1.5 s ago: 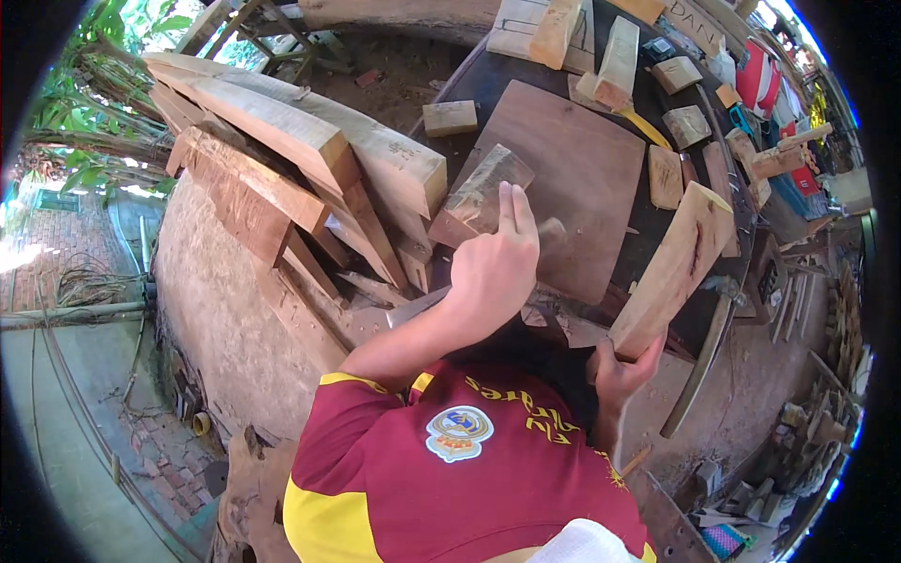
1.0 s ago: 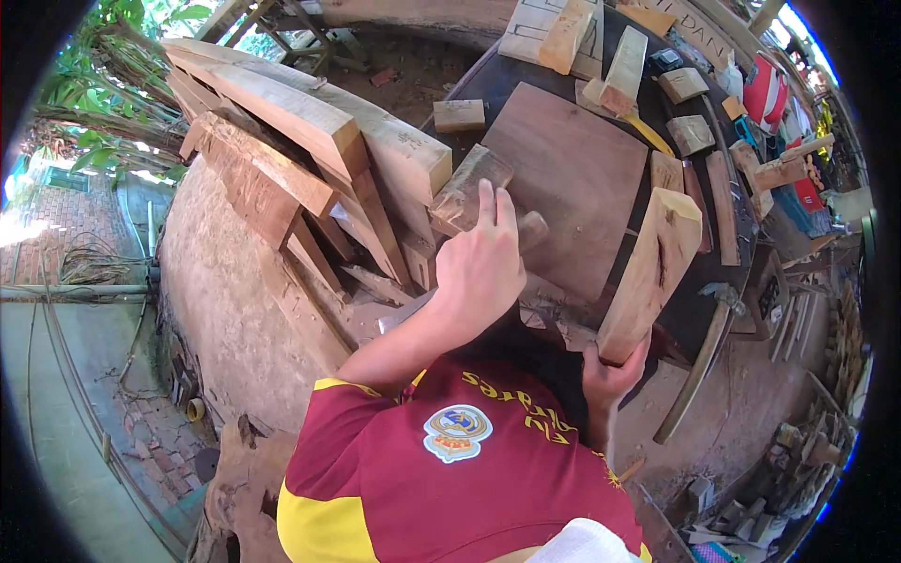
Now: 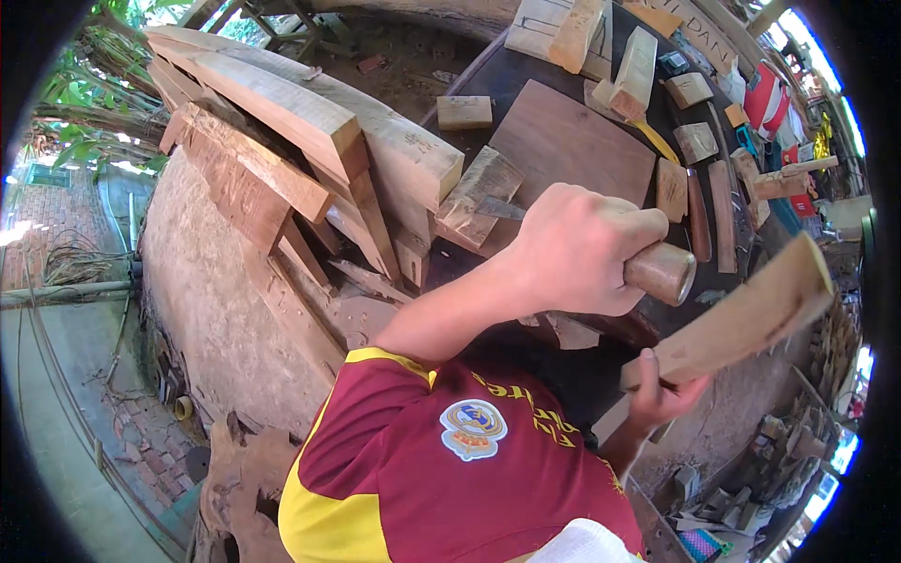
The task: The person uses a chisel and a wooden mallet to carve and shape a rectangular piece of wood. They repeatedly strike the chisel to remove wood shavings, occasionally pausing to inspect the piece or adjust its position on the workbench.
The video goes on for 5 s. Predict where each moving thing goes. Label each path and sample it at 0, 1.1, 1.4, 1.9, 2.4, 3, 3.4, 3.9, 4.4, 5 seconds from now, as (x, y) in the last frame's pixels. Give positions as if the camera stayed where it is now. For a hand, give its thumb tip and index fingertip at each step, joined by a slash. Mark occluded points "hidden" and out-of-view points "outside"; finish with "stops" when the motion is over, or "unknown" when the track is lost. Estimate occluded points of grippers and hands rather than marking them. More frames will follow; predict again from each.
wood-handled chisel: (584, 241) (582, 230) (583, 231) (582, 227) (578, 237) (582, 235) (576, 235) (571, 228) (564, 255) (542, 296)
long curved wooden mallet: (732, 321) (705, 293) (739, 399) (695, 280) (718, 307) (712, 397) (708, 393) (663, 270) (717, 329) (575, 239)
left hand: (628, 275)/(635, 248) (632, 266)/(632, 244) (626, 266)/(628, 244) (629, 264)/(631, 244) (621, 266)/(625, 249) (618, 264)/(617, 251) (611, 262)/(611, 248) (615, 252)/(614, 238) (600, 290)/(602, 276) (570, 352)/(578, 333)
right hand: (653, 353)/(707, 344) (659, 345)/(710, 353) (677, 356)/(731, 369) (653, 343)/(698, 347) (657, 349)/(702, 346) (654, 359)/(686, 370) (648, 363)/(678, 370) (637, 343)/(684, 332) (643, 351)/(688, 349) (607, 327)/(622, 258)

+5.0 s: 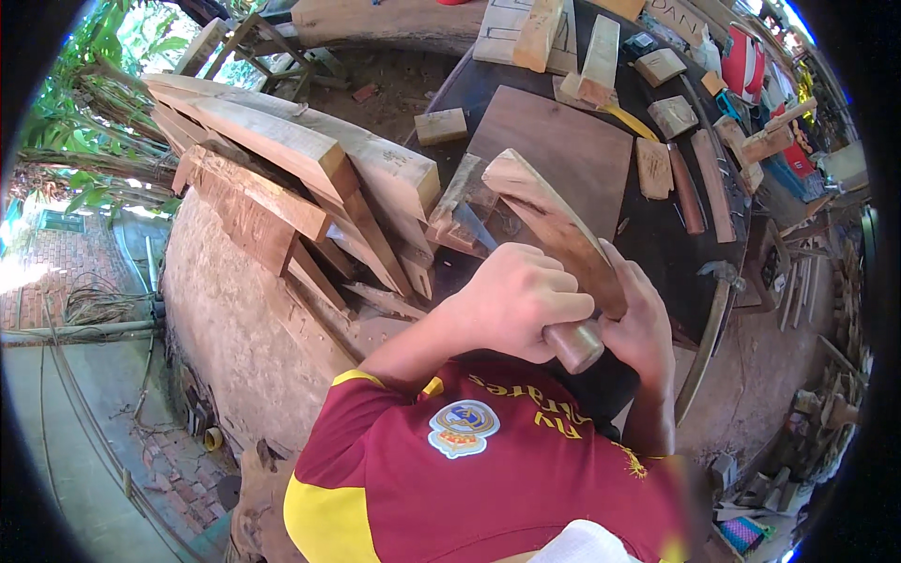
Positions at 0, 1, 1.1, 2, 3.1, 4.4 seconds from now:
wood-handled chisel: (527, 284) (564, 212) (565, 209) (562, 206) (553, 222) (552, 216)
long curved wooden mallet: (560, 229) (772, 270) (781, 322) (748, 302) (745, 337) (759, 341)
left hand: (562, 337)/(565, 315) (611, 239)/(602, 222) (612, 231)/(604, 213) (611, 228)/(608, 212) (601, 249)/(596, 231) (598, 240)/(592, 221)
right hand: (605, 311)/(608, 240) (705, 298)/(754, 285) (734, 299)/(781, 305) (674, 313)/(724, 314) (672, 331)/(721, 332) (675, 326)/(731, 319)

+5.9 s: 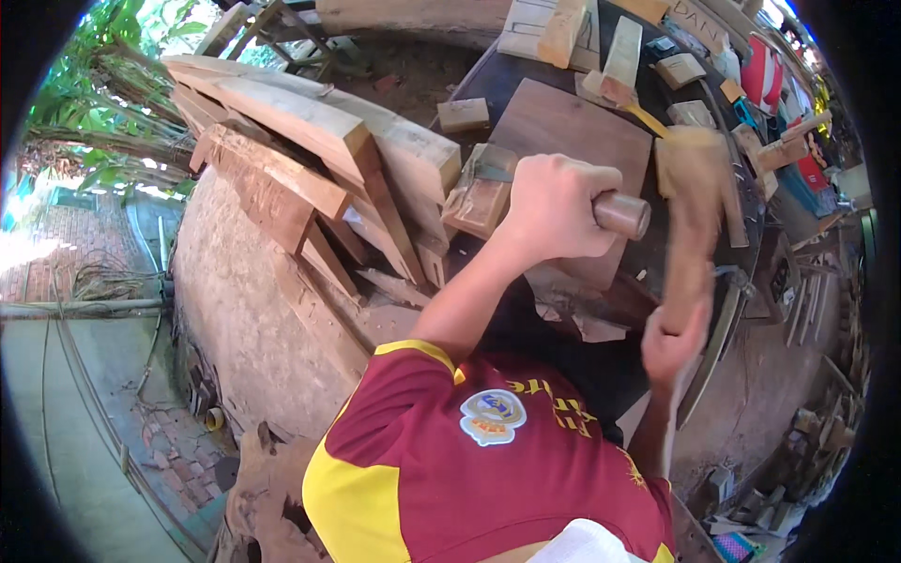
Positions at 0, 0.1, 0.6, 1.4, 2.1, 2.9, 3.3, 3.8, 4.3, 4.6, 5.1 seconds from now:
wood-handled chisel: (560, 194) (557, 193) (554, 219) (544, 266) (404, 200) (537, 280) (564, 251) (568, 225) (580, 188) (582, 177) (583, 175)
long curved wooden mallet: (690, 225) (768, 287) (659, 243) (582, 238) (575, 240) (592, 234) (614, 229) (616, 233) (623, 256) (634, 253) (638, 253)
left hand: (603, 214)/(597, 200) (602, 213)/(595, 197) (591, 258)/(590, 241) (564, 317)/(581, 298) (431, 224)/(408, 202) (573, 349)/(569, 317) (597, 305)/(596, 280) (608, 271)/(613, 245) (631, 213)/(628, 189) (635, 197)/(631, 175) (642, 189)/(631, 170)
right hand: (658, 313)/(703, 292) (702, 307)/(753, 305) (609, 327)/(649, 272) (635, 322)/(626, 246) (620, 330)/(614, 257) (608, 330)/(621, 263) (610, 331)/(635, 270) (611, 334)/(635, 273) (611, 334)/(637, 273) (618, 329)/(645, 267) (622, 329)/(650, 269)

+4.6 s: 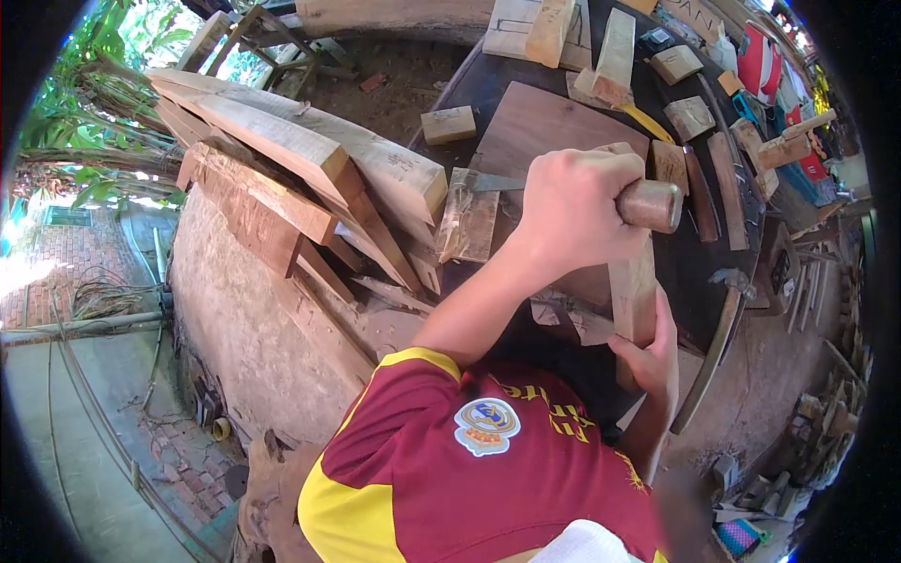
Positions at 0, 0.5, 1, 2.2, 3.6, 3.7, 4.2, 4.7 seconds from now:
wood-handled chisel: (574, 194) (575, 191) (571, 174) (572, 178) (576, 177) (572, 174) (561, 161) (565, 167)
long curved wooden mallet: (631, 262) (635, 261) (756, 234) (788, 284) (747, 276) (747, 276) (791, 289) (796, 234)
left hand: (631, 213)/(627, 192) (639, 204)/(626, 184) (635, 174)/(612, 163) (636, 195)/(625, 176) (641, 180)/(625, 165) (637, 174)/(622, 160) (626, 150)/(607, 140) (633, 158)/(617, 145)
right hand: (614, 340)/(642, 275) (619, 340)/(647, 277) (700, 315)/(749, 290) (738, 300)/(787, 298) (684, 324)/(739, 297) (684, 324)/(740, 297) (750, 286)/(804, 289) (732, 265)/(787, 255)

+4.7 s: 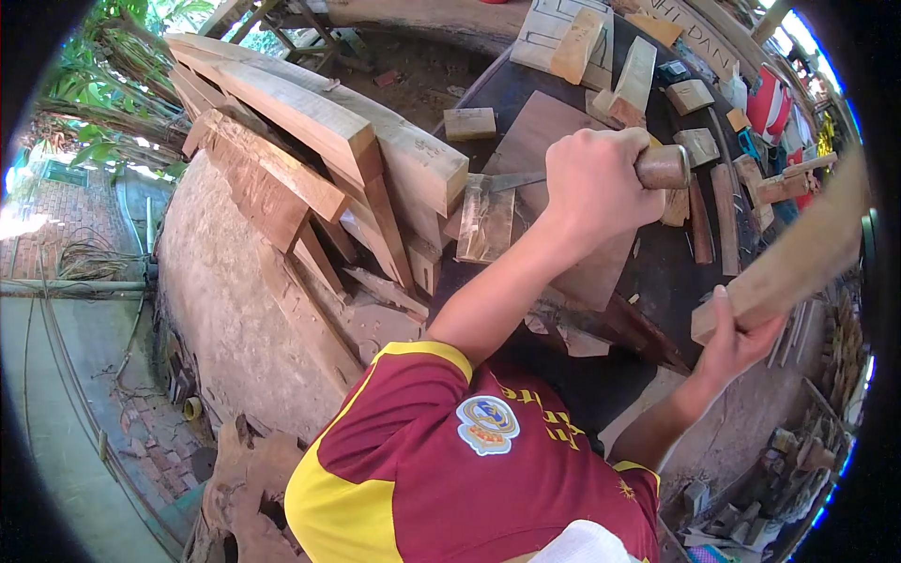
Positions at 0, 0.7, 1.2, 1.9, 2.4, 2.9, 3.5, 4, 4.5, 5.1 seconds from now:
wood-handled chisel: (584, 175) (585, 182) (587, 193) (589, 187) (584, 199) (584, 158) (588, 163) (383, 236) (470, 334) (600, 369)
long curved wooden mallet: (788, 263) (703, 218) (740, 235) (766, 293) (759, 277) (763, 232) (724, 202) (622, 169) (630, 197) (630, 197)
left hand: (648, 175)/(635, 161) (650, 192)/(639, 179) (642, 207)/(634, 193) (647, 202)/(636, 187) (636, 218)/(626, 204) (629, 160)/(620, 150) (634, 165)/(621, 151) (394, 213)/(376, 230) (506, 374)/(513, 346) (526, 250)/(465, 204)
right hand: (726, 286)/(778, 282) (678, 301)/(715, 278) (700, 307)/(743, 286) (693, 298)/(730, 288) (698, 307)/(744, 299) (709, 279)/(763, 274) (689, 285)/(731, 246) (652, 255)/(658, 200) (487, 370)/(503, 330) (565, 360)/(580, 367)

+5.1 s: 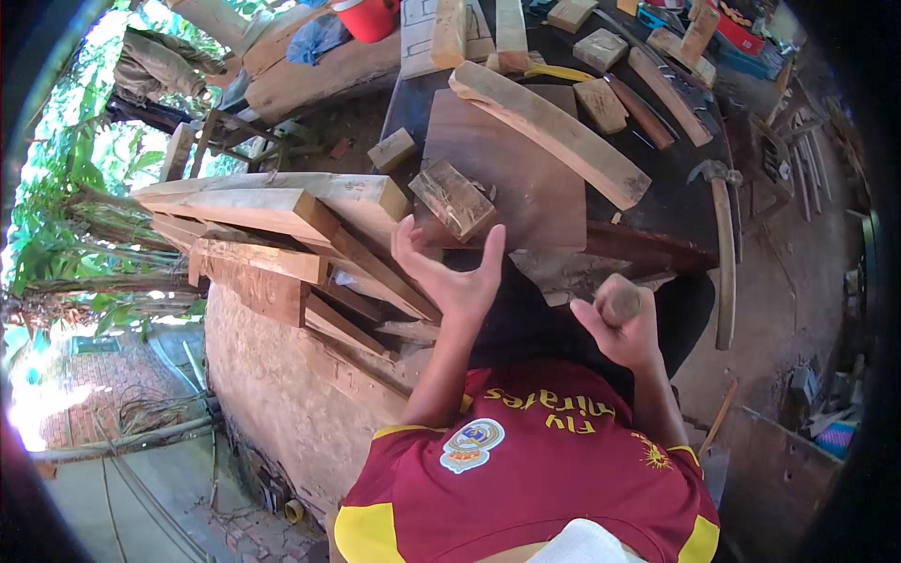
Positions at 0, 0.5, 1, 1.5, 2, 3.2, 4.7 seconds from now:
wood-handled chisel: (617, 301) (647, 271) (518, 234) (513, 234) (502, 249) (497, 213) (505, 207)
long curved wooden mallet: (555, 128) (555, 128) (555, 128) (555, 128) (555, 128) (651, 163) (725, 327)
rectangular chiselled wood block: (452, 200) (436, 195) (432, 208) stops
left hand: (489, 229)/(409, 217) (460, 234)/(384, 226) (452, 253)/(373, 242) (448, 250)/(388, 233) (524, 235)/(515, 184) (511, 220)/(500, 203) (538, 209)/(524, 198)
right hand: (576, 309)/(597, 310) (633, 269)/(631, 254) (523, 235)/(528, 217) (510, 228)/(512, 215) (533, 254)/(537, 196) (624, 288)/(644, 239) (647, 321)/(678, 295)

